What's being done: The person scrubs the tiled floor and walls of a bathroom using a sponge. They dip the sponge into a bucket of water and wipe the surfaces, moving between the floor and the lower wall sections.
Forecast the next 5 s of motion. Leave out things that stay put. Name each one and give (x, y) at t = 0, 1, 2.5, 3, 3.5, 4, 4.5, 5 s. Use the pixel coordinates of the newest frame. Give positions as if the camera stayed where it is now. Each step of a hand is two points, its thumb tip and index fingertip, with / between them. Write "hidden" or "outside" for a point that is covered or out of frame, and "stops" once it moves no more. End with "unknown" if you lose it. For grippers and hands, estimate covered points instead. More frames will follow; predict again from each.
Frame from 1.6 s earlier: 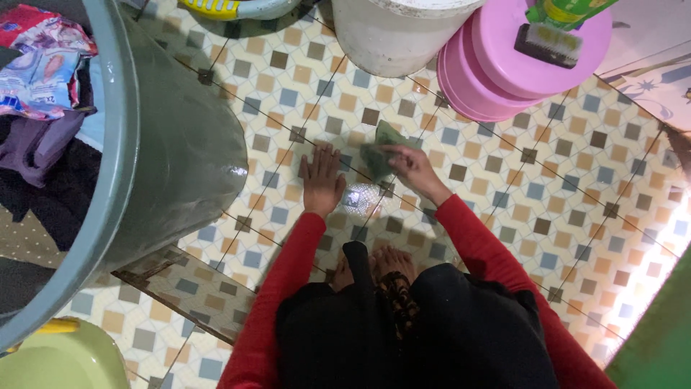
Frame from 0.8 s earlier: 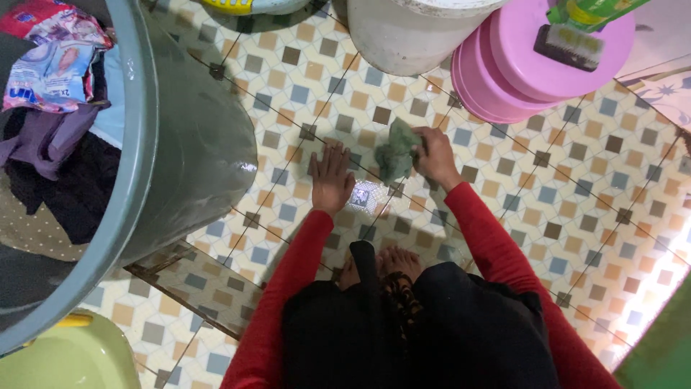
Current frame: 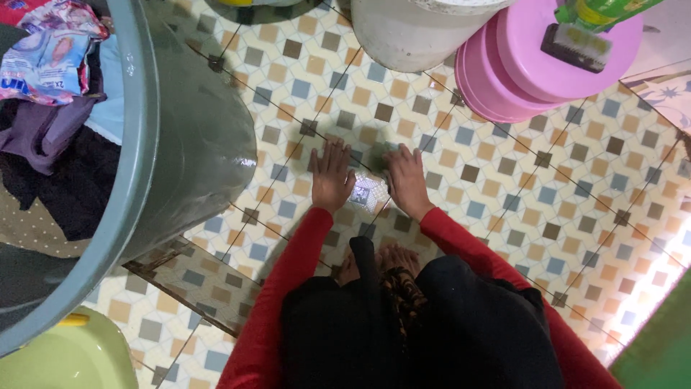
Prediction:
green scrubbing sponge: (383, 158) (383, 173) (384, 143) (429, 113) (356, 163) (411, 118) (399, 129) (376, 156)
right hand: (385, 173)/(385, 155) (385, 179)/(383, 169) (387, 158)/(393, 140) (428, 129)/(436, 108) (367, 182)/(360, 167) (409, 138)/(410, 114) (402, 147)/(397, 127) (383, 172)/(375, 152)

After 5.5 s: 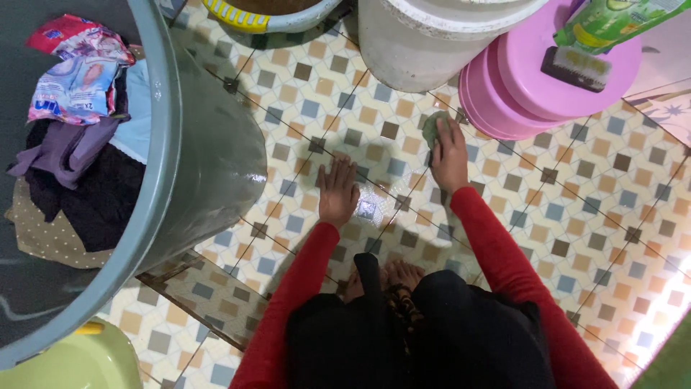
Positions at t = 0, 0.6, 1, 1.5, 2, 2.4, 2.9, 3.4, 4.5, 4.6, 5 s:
green scrubbing sponge: (436, 129) (392, 160) (410, 151) (425, 131) (398, 180) (465, 145) (395, 180) (499, 166) (428, 191) (431, 200) (582, 259)
left hand: (354, 186)/(353, 163) (355, 186)/(351, 164) (355, 186)/(353, 164) (353, 186)/(353, 165) (355, 186)/(353, 164) (355, 186)/(353, 164) (354, 187)/(353, 164) (355, 186)/(354, 164) (416, 182)/(423, 159) stops
right hand: (434, 146)/(434, 123) (401, 176)/(392, 160) (410, 172)/(409, 150) (423, 153)/(419, 132) (403, 198)/(396, 181) (459, 163)/(464, 140) (403, 196)/(394, 180) (487, 179)/(499, 159) (432, 211)/(432, 194) (436, 222)/(433, 205) (568, 257)/(591, 246)

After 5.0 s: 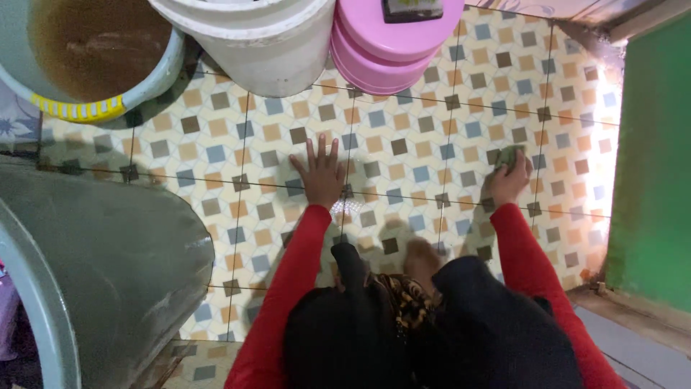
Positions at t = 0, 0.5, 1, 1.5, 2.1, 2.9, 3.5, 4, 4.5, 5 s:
green scrubbing sponge: (510, 159) (395, 183) (526, 171) (432, 137) (388, 128) (426, 126) (474, 110) (385, 173) (436, 137) (451, 127)
left hand: (340, 164)/(335, 140) (342, 167)/(337, 142) (341, 166)/(336, 141) (343, 170)/(335, 145) (346, 178)/(340, 154) stops
right hand: (498, 163)/(511, 145) (406, 198)/(400, 189) (511, 177)/(524, 162) (441, 151)/(434, 138) (400, 141)/(391, 127) (423, 144)/(421, 129) (465, 129)/(467, 111) (397, 185)/(389, 176) (435, 156)/(434, 140) (452, 144)/(449, 132)

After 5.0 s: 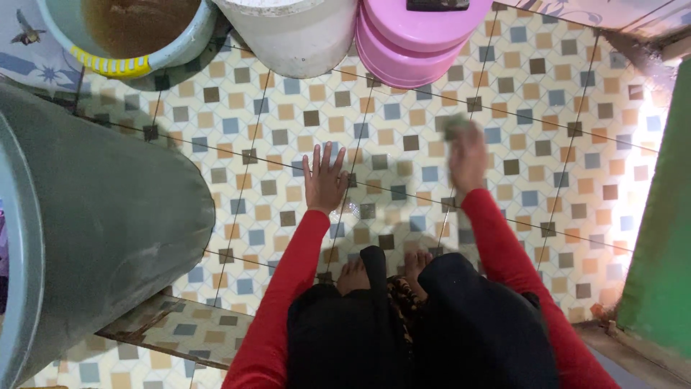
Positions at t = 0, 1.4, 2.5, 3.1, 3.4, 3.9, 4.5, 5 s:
green scrubbing sponge: (457, 128) (370, 189) (432, 143) (377, 183) (466, 129) (370, 184) (468, 130) (433, 141)
right hand: (456, 145)/(454, 132) (382, 204)/(376, 190) (435, 161)/(430, 147) (389, 195)/(381, 184) (466, 145)/(463, 132) (384, 199)/(372, 186) (461, 149)/(462, 135) (437, 159)/(435, 147)

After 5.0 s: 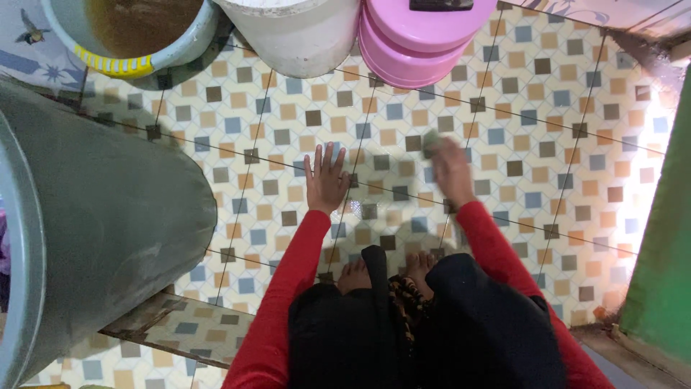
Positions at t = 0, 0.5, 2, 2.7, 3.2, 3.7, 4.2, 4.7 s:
green scrubbing sponge: (432, 143) (390, 161) (497, 111) (447, 131) (397, 171) (384, 161) (443, 160) (443, 114)
left hand: (345, 173)/(342, 149) (347, 173)/(343, 149) (346, 175)/(342, 149) (346, 172)/(342, 149) (346, 173)/(342, 149) (345, 174)/(341, 150) (344, 173)/(341, 150) (294, 168)/(284, 146)
right hand: (436, 161)/(434, 148) (401, 181)/(396, 164) (485, 126)/(490, 109) (448, 150)/(445, 138) (396, 184)/(398, 165) (382, 159)/(392, 156) (440, 166)/(442, 155) (434, 126)/(438, 109)

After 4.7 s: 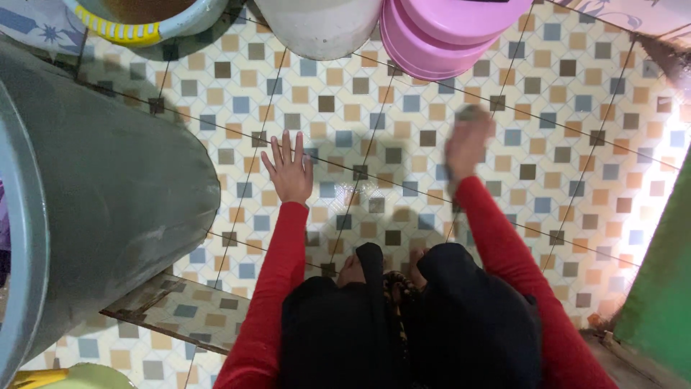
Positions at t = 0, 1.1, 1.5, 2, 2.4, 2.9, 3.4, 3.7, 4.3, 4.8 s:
green scrubbing sponge: (471, 117) (305, 130) (349, 71) (238, 180) (289, 92) (278, 210) (365, 87) (258, 124) (229, 101) (303, 74)
left hand: (308, 157)/(299, 134) (288, 152)/(270, 131) (275, 160)/(256, 139) (240, 201)/(221, 183) (248, 201)/(232, 181) (255, 195)/(237, 175) (275, 163)/(251, 146) (275, 160)/(249, 144) stops
right hand: (459, 128)/(466, 111) (312, 150)/(305, 128) (348, 88)/(344, 66) (254, 188)/(239, 176) (295, 108)/(284, 88) (297, 214)/(278, 203) (361, 103)/(368, 78) (271, 133)/(258, 119) (241, 120)/(226, 104) (314, 87)/(305, 72)

